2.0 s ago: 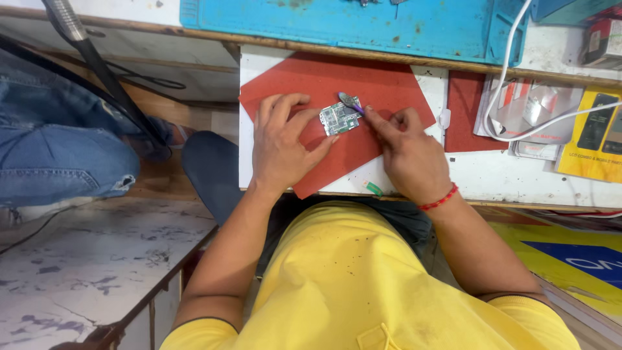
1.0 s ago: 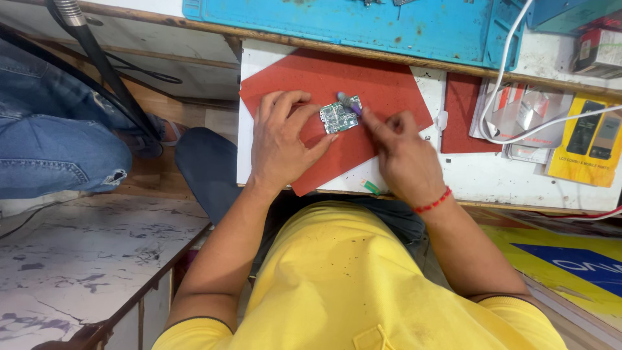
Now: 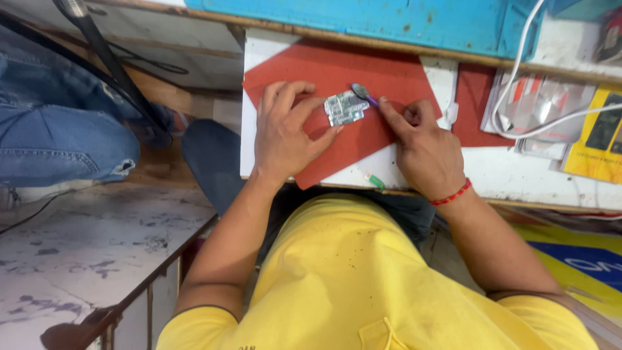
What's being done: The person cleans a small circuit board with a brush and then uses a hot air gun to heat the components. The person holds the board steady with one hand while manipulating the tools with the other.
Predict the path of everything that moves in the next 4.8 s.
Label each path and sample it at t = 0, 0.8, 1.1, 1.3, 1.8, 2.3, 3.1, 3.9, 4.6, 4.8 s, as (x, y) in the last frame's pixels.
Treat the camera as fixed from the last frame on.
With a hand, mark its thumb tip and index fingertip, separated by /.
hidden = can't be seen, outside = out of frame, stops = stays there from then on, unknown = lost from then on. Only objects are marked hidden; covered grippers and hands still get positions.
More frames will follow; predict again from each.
purple toothbrush: (372, 101) (345, 129) (351, 114) (342, 121) (334, 109) (355, 126) (367, 111) (372, 102) (363, 103) (350, 119)
left hand: (335, 132)/(322, 107) (334, 132)/(322, 104) (334, 131)/(321, 103) (335, 132)/(320, 103) (336, 134)/(320, 98) (337, 133)/(320, 95) (341, 137)/(321, 116) (331, 129)/(319, 106) (330, 128)/(320, 94) (328, 129)/(319, 93)
right hand: (405, 137)/(383, 106) (377, 152)/(353, 125) (384, 145)/(359, 117) (379, 145)/(354, 119) (374, 147)/(347, 114) (390, 153)/(363, 120) (397, 142)/(376, 112) (392, 138)/(379, 106) (387, 136)/(370, 105) (384, 148)/(360, 118)

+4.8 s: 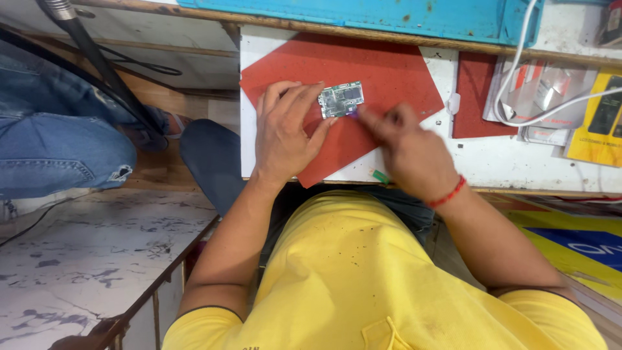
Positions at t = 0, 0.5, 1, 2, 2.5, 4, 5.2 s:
purple toothbrush: (353, 112) (348, 109) (353, 124) (332, 94) (355, 94) (361, 92) (354, 110)
left hand: (331, 122)/(322, 85) (330, 124)/(322, 85) (328, 122)/(320, 87) (331, 129)/(308, 85) (335, 126)/(317, 87) (340, 126)/(323, 95) (341, 128)/(327, 90)
right hand: (387, 141)/(363, 111) (383, 138)/(358, 110) (384, 156)/(365, 124) (367, 136)/(338, 100) (387, 136)/(363, 101) (390, 132)/(367, 98) (391, 152)/(364, 120)

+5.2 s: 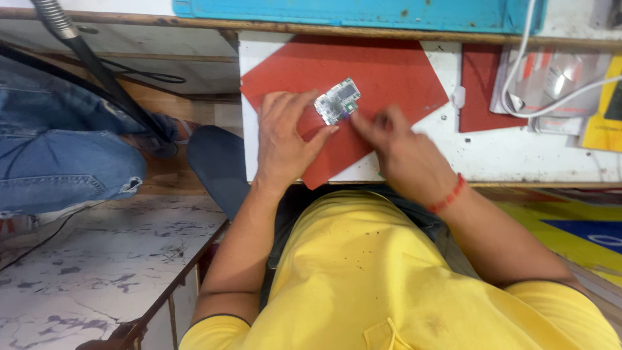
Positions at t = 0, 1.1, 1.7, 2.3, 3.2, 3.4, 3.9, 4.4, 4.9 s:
purple toothbrush: (348, 111) (349, 110) (361, 100) (349, 109) (360, 89) (354, 101) (351, 103) (352, 105) (356, 106)
right hand: (387, 150)/(359, 120) (383, 146)/(356, 116) (389, 140)/(365, 100) (385, 143)/(357, 113) (390, 126)/(368, 91) (388, 136)/(362, 102) (384, 135)/(358, 103) (387, 139)/(359, 106) (389, 139)/(363, 106)

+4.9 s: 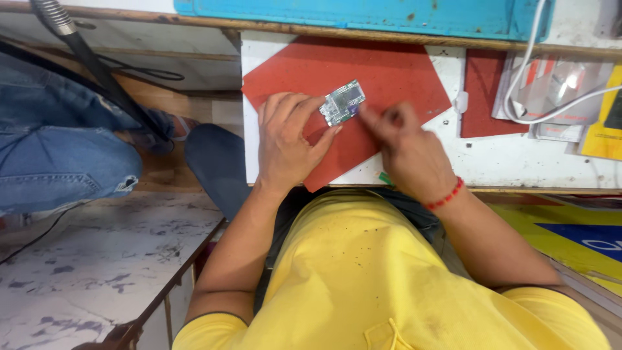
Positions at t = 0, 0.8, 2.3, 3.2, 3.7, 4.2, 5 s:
small green circuit board: (342, 103) (339, 103) (341, 103) (344, 110) (340, 108) (340, 116) (343, 96)
purple toothbrush: (355, 108) (364, 95) (353, 108) (349, 121) (352, 108) (352, 112) (369, 95)
left hand: (337, 128)/(324, 100) (337, 130)/(323, 102) (336, 141)/(333, 126) (339, 139)/(319, 96) (328, 133)/(313, 106) (330, 140)/(316, 112) (337, 123)/(315, 106)
right hand: (388, 142)/(363, 108) (395, 135)/(373, 99) (384, 135)/(358, 109) (380, 140)/(347, 109) (395, 125)/(356, 108) (397, 127)/(356, 109) (397, 129)/(374, 94)

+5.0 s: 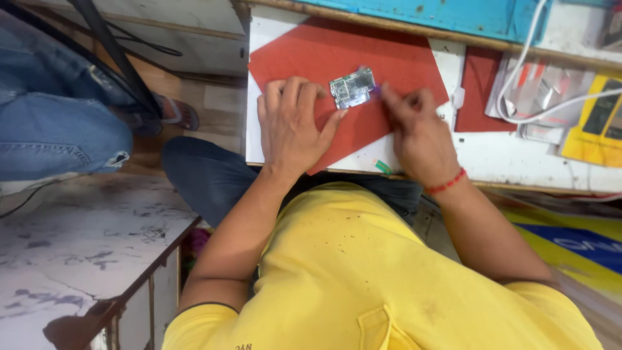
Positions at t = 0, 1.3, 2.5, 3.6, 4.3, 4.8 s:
small green circuit board: (352, 88) (340, 93) (347, 88) (333, 92) (338, 86) (342, 85)
purple toothbrush: (375, 90) (350, 95) (356, 110) hidden (360, 94) (347, 92)
left hand: (342, 115)/(323, 95) (338, 121)/(319, 94) (338, 117)/(327, 90) (330, 117)/(313, 96) (330, 113)/(318, 85) (335, 114)/(323, 80)
right hand: (398, 125)/(381, 89) (381, 139)/(355, 101) (395, 144)/(369, 113) (531, 102)/(545, 86) (387, 136)/(365, 97) (380, 125)/(352, 91)

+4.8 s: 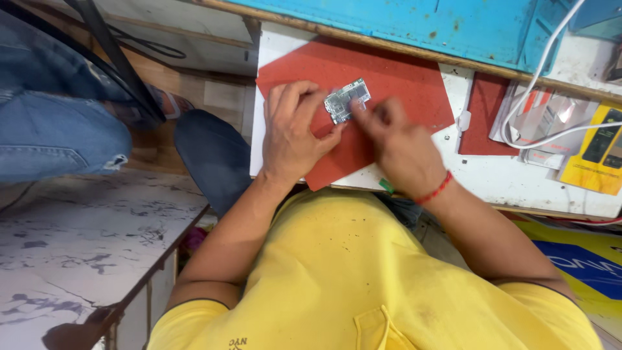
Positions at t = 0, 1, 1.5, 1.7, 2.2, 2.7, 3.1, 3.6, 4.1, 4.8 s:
purple toothbrush: (352, 106) (356, 107) (347, 119) (359, 102) (365, 89) (356, 89) (347, 100) (356, 124) (351, 105) (369, 99)
left hand: (339, 129)/(327, 95) (340, 127)/(328, 98) (339, 128)/(329, 94) (340, 127)/(330, 95) (341, 128)/(330, 98) (340, 126)/(330, 95) (345, 131)/(329, 87) (343, 130)/(324, 86) (342, 128)/(332, 96) (349, 130)/(337, 106)
right hand: (385, 140)/(357, 106) (392, 137)/(368, 102) (387, 138)/(358, 109) (388, 136)/(362, 104) (391, 133)/(364, 102) (386, 131)/(359, 101) (376, 133)/(345, 94) (382, 145)/(352, 109) (386, 142)/(364, 108) (381, 137)/(373, 102)

